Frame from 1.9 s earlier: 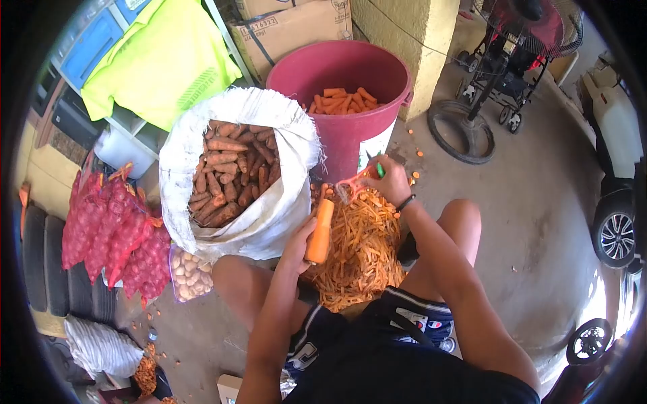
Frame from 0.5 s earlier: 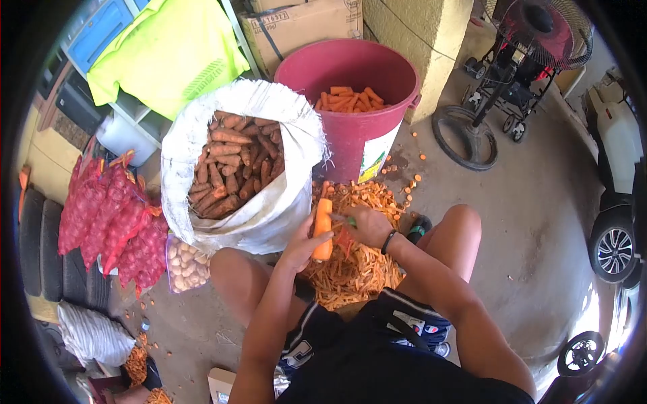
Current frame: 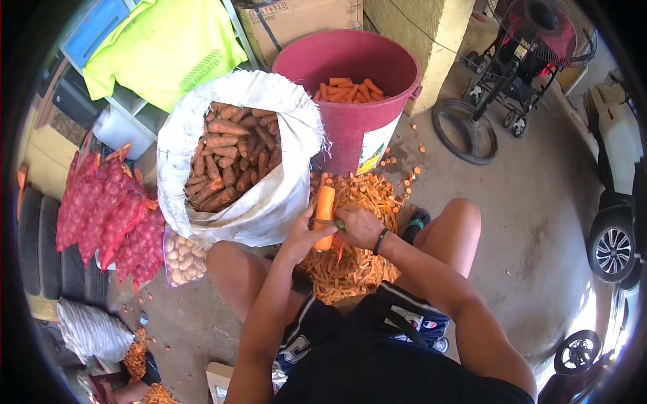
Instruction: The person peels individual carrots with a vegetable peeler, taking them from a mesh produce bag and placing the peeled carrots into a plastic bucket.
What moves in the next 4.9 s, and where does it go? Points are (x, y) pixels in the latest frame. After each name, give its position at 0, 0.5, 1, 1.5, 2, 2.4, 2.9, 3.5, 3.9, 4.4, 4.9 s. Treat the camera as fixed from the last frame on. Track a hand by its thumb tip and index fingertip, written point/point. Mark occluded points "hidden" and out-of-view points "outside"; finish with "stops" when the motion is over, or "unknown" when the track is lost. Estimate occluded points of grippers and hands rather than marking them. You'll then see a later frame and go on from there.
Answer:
orange Y-shaped peeler: (339, 244) (339, 242) (344, 248) (353, 256) (352, 266) (355, 211) (358, 169) (333, 218) (353, 173) (345, 184) (351, 176)
green-handled knife: (336, 223) (335, 221) (339, 223) (352, 222) (348, 234) (371, 192) (389, 160) (357, 199) (384, 162) (372, 169) (382, 163)
large thick carrot: (323, 218) (325, 218) (327, 218) (332, 225) (330, 229) (313, 211) (315, 220) (312, 217) (318, 227) stops
left hand: (335, 229)/(326, 203) (336, 228)/(329, 203) (335, 229)/(328, 205) (338, 240)/(338, 210) (336, 243)/(334, 212) (305, 203)/(318, 201) (311, 208)/(323, 206) (309, 204)/(324, 204) (311, 211)/(324, 206) (314, 213)/(327, 208) (311, 204)/(325, 200)
right hand: (338, 229)/(338, 215) (339, 224)/(338, 215) (342, 230)/(341, 224) (344, 241)/(341, 243) (341, 250)/(340, 252) (356, 212)/(361, 193) (364, 171)/(375, 154) (342, 207)/(349, 185) (359, 176)/(372, 159) (352, 184)/(362, 164) (359, 176)/(370, 158)

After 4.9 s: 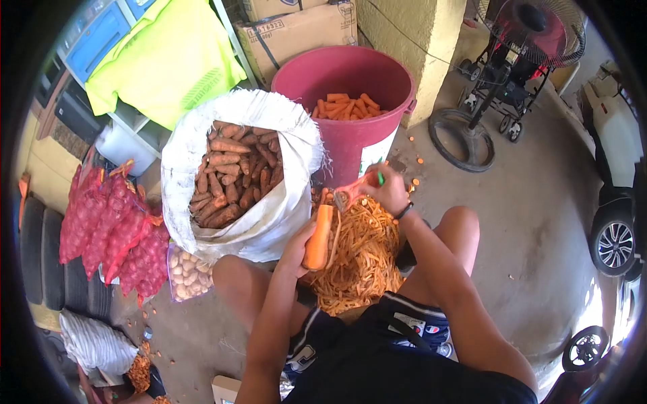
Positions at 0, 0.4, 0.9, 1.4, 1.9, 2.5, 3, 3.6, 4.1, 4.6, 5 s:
orange Y-shaped peeler: (351, 191) (350, 189) (343, 208) (330, 246) (351, 235) (351, 245) (345, 254) (364, 253) (350, 232) (342, 245) (359, 253)
green-handled knife: (380, 177) (377, 175) (367, 193) (348, 226) (352, 218) (348, 227) (339, 236) (362, 233) (356, 211) (345, 226) (359, 230)
large thick carrot: (319, 237) (321, 242) (316, 236) (315, 235) (328, 245) (329, 247) (328, 245) (318, 228) (326, 224) (327, 225) (320, 240)
left hand: (313, 220)/(326, 215) (315, 225)/(329, 221) (310, 218)/(326, 213) (313, 216)/(328, 216) (331, 239)/(329, 224) (337, 244)/(336, 235) (334, 239)/(332, 233) (295, 213)/(315, 205) (329, 226)/(327, 213) (335, 227)/(331, 216) (331, 235)/(321, 226)
right hand: (358, 191)/(368, 172) (355, 192)/(366, 177) (348, 206)/(355, 187) (340, 228)/(341, 209) (354, 223)/(353, 211) (354, 228)/(355, 224) (346, 239)/(348, 232) (364, 242)/(367, 236) (355, 217)/(356, 209) (344, 231)/(345, 222) (358, 236)/(363, 233)

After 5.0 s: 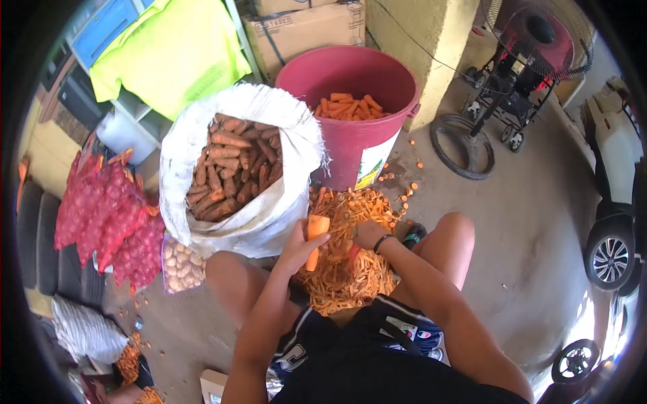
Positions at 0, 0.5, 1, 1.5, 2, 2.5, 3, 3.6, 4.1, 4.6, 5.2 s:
orange Y-shaped peeler: (354, 255) (340, 251) (357, 253) (357, 260) (363, 251) (353, 237) (345, 225) (336, 236) (346, 228) (327, 229) (337, 207)
green-handled knife: (355, 231) (336, 233) (355, 230) (358, 244) (365, 224) (351, 219) (351, 201) (336, 214) (356, 209) (346, 206) (362, 190)
large thick carrot: (315, 239) (323, 237) (317, 249) (323, 187) hidden hidden hidden hidden hidden hidden hidden
slender tapered carrot: hidden hidden hidden hidden hidden (229, 142) (302, 206) (314, 219) (313, 219) (318, 225) (319, 234)
left hand: (328, 235)/(317, 225) (335, 240)/(331, 229) (334, 247)/(328, 243) (335, 181)/(335, 182) (243, 164)/(242, 160) (241, 144)/(240, 133) (305, 194)/(307, 195) (327, 216)/(324, 213) (312, 206)/(316, 199) (319, 210)/(325, 202) (319, 212)/(325, 204)
right hand: (354, 237)/(359, 234) (343, 234)/(345, 226) (358, 237)/(365, 233) (362, 257)/(361, 242) (367, 238)/(365, 227) (355, 225)/(352, 218) (348, 209)/(350, 202) (334, 219)/(338, 215) (349, 226)/(354, 212) (332, 223)/(336, 201) (342, 205)/(349, 182)

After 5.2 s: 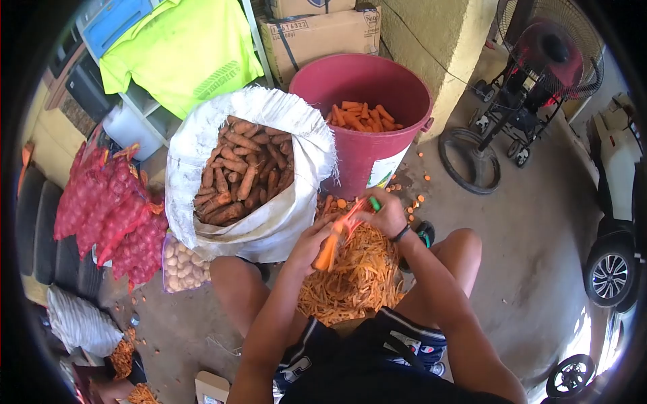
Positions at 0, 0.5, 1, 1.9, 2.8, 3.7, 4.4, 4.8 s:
orange Y-shaped peeler: (349, 219) (356, 209) (361, 202) (358, 203) (355, 206) (357, 203) (361, 226) (347, 239)
green-handled knife: (374, 203) (381, 197) (389, 191) (390, 193) (383, 194) (385, 192) (372, 211) (356, 219)
slender tapered carrot: (329, 245) (327, 245) (326, 245) (324, 244) (324, 244) (325, 246) (329, 242) (316, 231)
left hand: (330, 224)/(336, 215) (327, 223)/(335, 217) (328, 223)/(335, 217) (326, 223)/(334, 220) (326, 222)/(333, 218) (327, 222)/(336, 220) (328, 229)/(323, 208) (323, 221)/(325, 211)
right hand: (354, 218)/(362, 194) (359, 210)/(370, 193) (364, 204)/(376, 187) (365, 202)/(380, 186) (362, 204)/(377, 188) (363, 205)/(375, 184) (364, 217)/(368, 207) (350, 223)/(352, 215)

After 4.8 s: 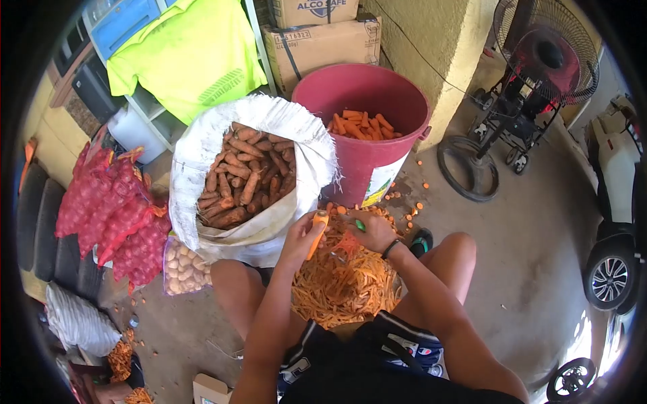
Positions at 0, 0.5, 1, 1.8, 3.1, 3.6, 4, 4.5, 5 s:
orange Y-shaped peeler: (347, 243) (343, 252) (367, 272) (362, 277) (334, 240) (358, 210) (352, 215) (347, 226) (334, 250)
green-handled knife: (355, 223) (347, 231) (352, 240) (360, 253) (354, 221) (385, 200) (379, 202) (372, 209) (354, 227)
slender tapered carrot: (316, 234) (331, 229) (323, 257) hidden hidden hidden hidden hidden hidden
short carrot: (249, 188) (249, 188) (249, 188) (258, 177) (326, 235) (325, 247) stops
left hand: (323, 224)/(325, 216) (340, 231)/(339, 228) (340, 247)/(337, 248) (262, 180)/(256, 170) (323, 221)/(331, 217) (325, 230)/(334, 228) (323, 230)/(331, 228) (322, 229)/(330, 228) (323, 225)/(333, 225)
right hand: (350, 228)/(352, 220) (344, 235)/(347, 227) (363, 262)/(376, 262) (359, 260)/(365, 255) (338, 236)/(346, 213) (362, 211)/(375, 195) (355, 214)/(367, 197) (352, 221)/(363, 204) (339, 242)/(345, 221)

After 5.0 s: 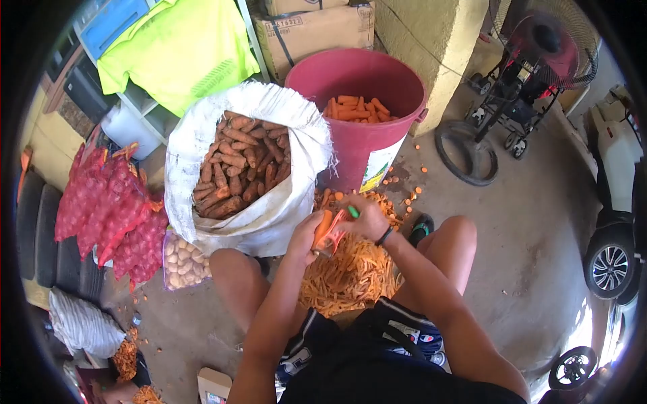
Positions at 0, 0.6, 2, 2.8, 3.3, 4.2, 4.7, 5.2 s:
orange Y-shaped peeler: (332, 235) (350, 199) (336, 235) (344, 211) (354, 198) (338, 230) (343, 214) (348, 210)
green-handled knife: (352, 211) (377, 187) (355, 214) (367, 195) (380, 186) (357, 212) (365, 197) (372, 195)
right hand: (336, 227)/(342, 205) (356, 198)/(368, 180) (339, 228)/(347, 205) (350, 207)/(361, 186) (359, 198)/(373, 182) (338, 227)/(346, 202) (349, 209)/(361, 190) (351, 206)/(364, 188)

